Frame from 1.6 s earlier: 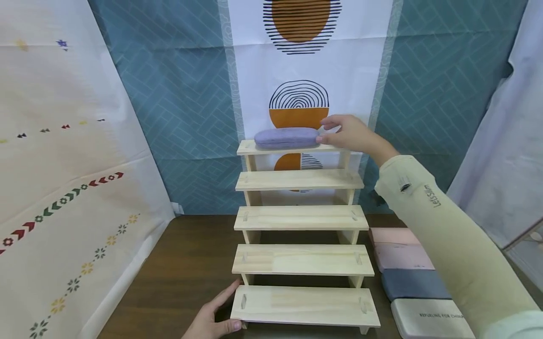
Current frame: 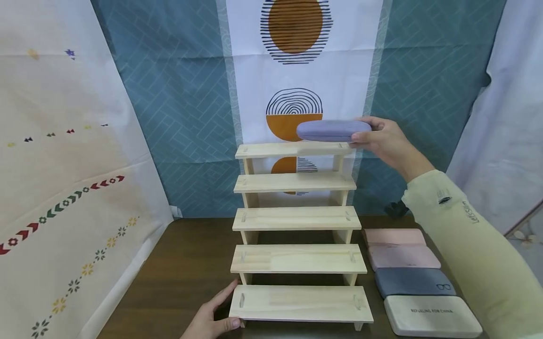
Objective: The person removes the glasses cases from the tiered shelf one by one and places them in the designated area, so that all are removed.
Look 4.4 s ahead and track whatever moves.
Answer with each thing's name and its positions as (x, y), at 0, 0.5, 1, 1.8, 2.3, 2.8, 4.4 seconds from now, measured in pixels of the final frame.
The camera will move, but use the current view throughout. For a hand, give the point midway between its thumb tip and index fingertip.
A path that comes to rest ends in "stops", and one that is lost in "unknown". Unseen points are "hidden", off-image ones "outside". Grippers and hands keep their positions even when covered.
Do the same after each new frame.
purple glasses case: (334, 131) (370, 139) (386, 147) (393, 177) (389, 200) (386, 213) hidden
right hand: (348, 129) (386, 137) (403, 148) (409, 177) (402, 198) (396, 210) unknown

